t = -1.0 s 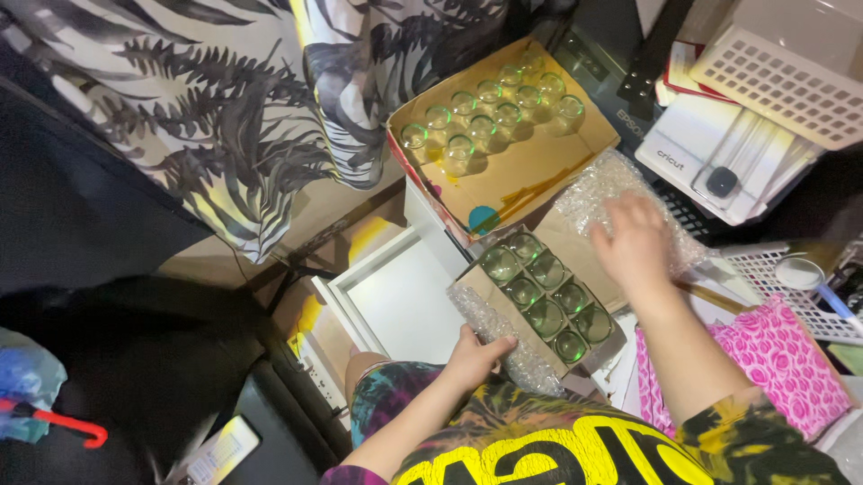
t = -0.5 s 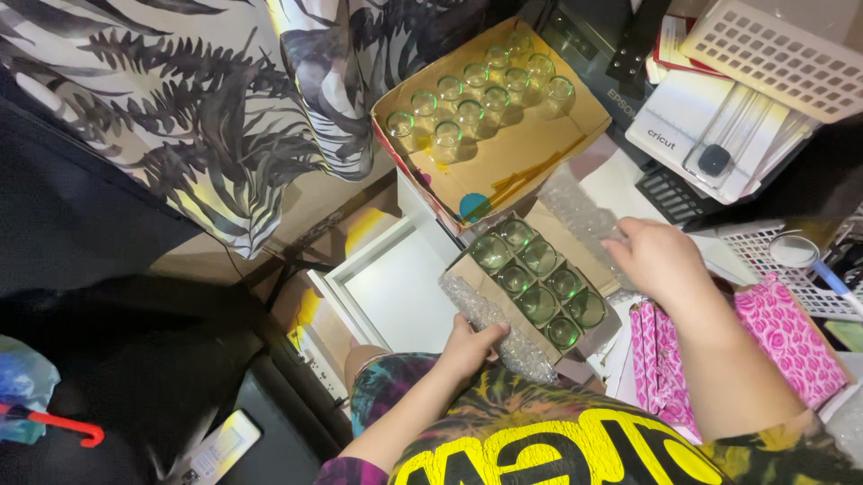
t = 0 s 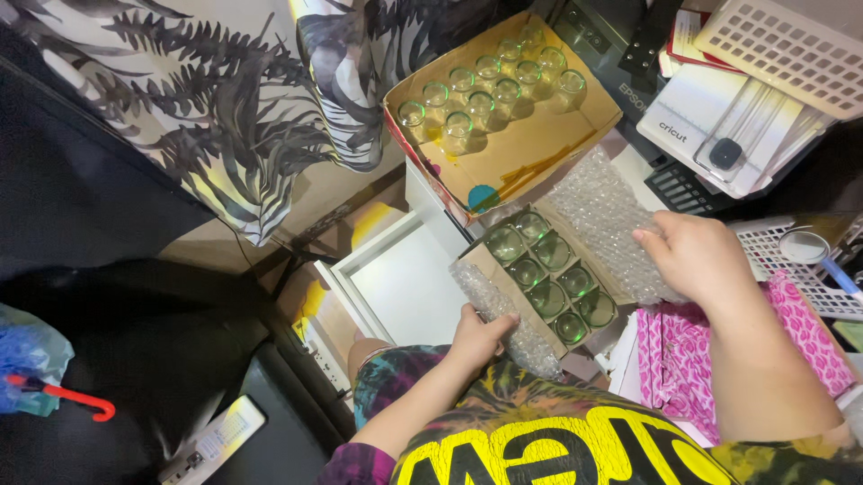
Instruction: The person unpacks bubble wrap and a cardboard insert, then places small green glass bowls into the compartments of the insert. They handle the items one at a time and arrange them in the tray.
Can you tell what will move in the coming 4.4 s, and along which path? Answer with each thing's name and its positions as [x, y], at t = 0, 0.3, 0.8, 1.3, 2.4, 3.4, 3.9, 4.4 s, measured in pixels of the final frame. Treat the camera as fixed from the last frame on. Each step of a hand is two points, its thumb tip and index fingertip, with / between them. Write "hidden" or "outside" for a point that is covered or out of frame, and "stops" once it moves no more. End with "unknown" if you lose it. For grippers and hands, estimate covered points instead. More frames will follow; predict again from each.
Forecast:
bubble-wrapped cardboard box of green glass bowls: [550, 278] [553, 279] [560, 273] [562, 271] [564, 264] [562, 260] [561, 259] [571, 258]
left hand: [519, 321]/[490, 320] [533, 314]/[500, 309] [547, 301]/[511, 293] [535, 300]/[495, 288] [541, 300]/[538, 294] [535, 300]/[529, 298] [533, 307]/[530, 300] [549, 294]/[547, 287]
right hand: [641, 242]/[667, 252] [611, 276]/[634, 285] [563, 297]/[575, 306] [561, 314]/[553, 296] [540, 342]/[556, 293] [547, 338]/[556, 289] [545, 341]/[557, 290] [555, 343]/[564, 288]

